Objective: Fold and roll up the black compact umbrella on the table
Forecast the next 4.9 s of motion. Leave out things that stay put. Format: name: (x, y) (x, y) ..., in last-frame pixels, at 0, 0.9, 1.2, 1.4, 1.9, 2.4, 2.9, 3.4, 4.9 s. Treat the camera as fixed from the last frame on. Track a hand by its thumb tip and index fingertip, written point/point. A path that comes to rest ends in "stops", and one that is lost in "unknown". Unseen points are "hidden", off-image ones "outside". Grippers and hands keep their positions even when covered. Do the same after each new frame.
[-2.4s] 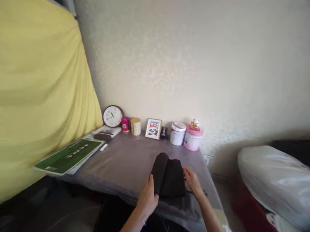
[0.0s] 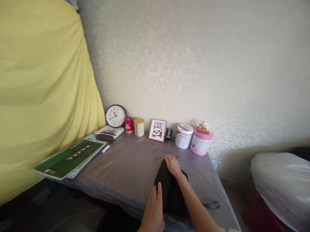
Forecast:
left hand: (157, 216)/(159, 185) (157, 213)/(160, 183) (157, 212)/(158, 183) (156, 212)/(158, 183) (157, 209)/(157, 183) (157, 211)/(157, 183) stops
right hand: (166, 158)/(163, 158) (191, 176)/(188, 180) (187, 172)/(185, 179) (190, 175)/(188, 180) (190, 179)/(189, 176) (187, 175)/(186, 180) (178, 162)/(176, 166) (166, 160)/(165, 161) (167, 160)/(164, 159)

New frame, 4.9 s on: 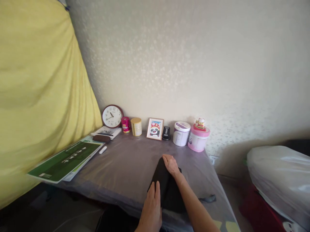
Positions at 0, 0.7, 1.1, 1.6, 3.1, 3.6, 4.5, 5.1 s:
left hand: (156, 210)/(158, 183) (154, 208)/(155, 180) (154, 208)/(155, 180) (154, 210)/(155, 182) (156, 209)/(151, 183) (154, 211)/(157, 185) (155, 208)/(155, 184) (155, 206)/(154, 183)
right hand: (164, 157)/(162, 157) (181, 169)/(180, 173) (180, 170)/(178, 173) (166, 160)/(166, 160) (157, 170)/(154, 168) (156, 173)/(153, 170) (173, 158)/(171, 157) (173, 172)/(174, 169)

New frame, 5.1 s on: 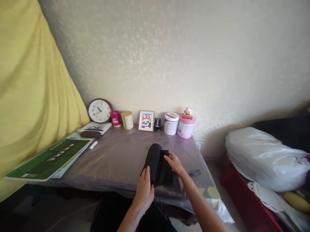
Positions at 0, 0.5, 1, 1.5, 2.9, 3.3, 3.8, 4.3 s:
right hand: (165, 156)/(166, 154) (157, 154)/(158, 150) (152, 155)/(154, 149) (150, 157)/(147, 155) (169, 149)/(166, 150) (164, 153)/(162, 155) (162, 155)/(158, 154) (161, 159)/(158, 154)

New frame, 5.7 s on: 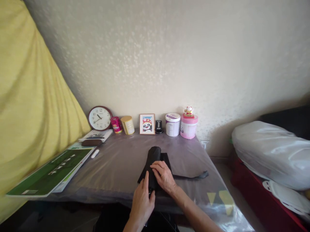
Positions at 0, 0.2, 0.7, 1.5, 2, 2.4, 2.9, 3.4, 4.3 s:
left hand: (151, 190)/(148, 172) (150, 191)/(147, 173) (150, 190)/(146, 172) (150, 190)/(145, 173) (150, 189)/(145, 172) (150, 189)/(145, 173) (150, 190)/(147, 172) (153, 194)/(156, 174) (160, 208)/(154, 194)
right hand: (154, 170)/(149, 167) (150, 164)/(146, 161) (160, 151)/(159, 147) (162, 161)/(158, 159) (163, 161)/(158, 157) (164, 161)/(158, 157) (162, 159)/(159, 158) (154, 158)/(162, 152) (154, 158)/(160, 153)

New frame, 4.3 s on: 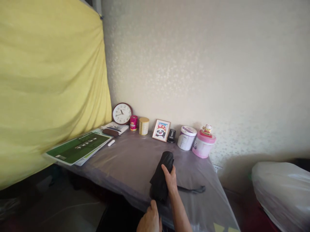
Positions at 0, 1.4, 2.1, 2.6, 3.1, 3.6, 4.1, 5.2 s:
black compact umbrella: (162, 177) (175, 184) (177, 190) (177, 193) (175, 192) (172, 191) (171, 181) (168, 184)
left hand: (159, 218)/(155, 202) (164, 228)/(161, 192) outside/(170, 192) outside/(167, 191) (168, 231)/(165, 188) (172, 215)/(162, 186) (158, 202)/(163, 176) (160, 201)/(169, 183)
right hand: (164, 165)/(169, 162) (176, 176)/(175, 172) (182, 176)/(175, 174) (182, 178)/(175, 176) (180, 179)/(175, 177) (178, 177)/(173, 175) (174, 179)/(181, 173) (173, 186)/(172, 186)

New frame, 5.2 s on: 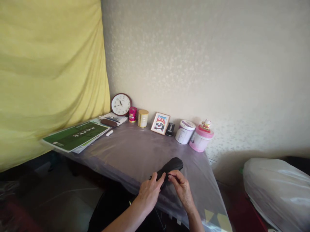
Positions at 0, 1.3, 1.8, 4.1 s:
black compact umbrella: (165, 173) (163, 176) (164, 175) (172, 165)
left hand: (156, 188)/(165, 173) (145, 198)/(157, 174) (147, 192)/(154, 172) (165, 185)/(165, 175)
right hand: (170, 176)/(169, 176) (164, 170)/(160, 166) (193, 175)/(190, 173) (194, 177)/(193, 178)

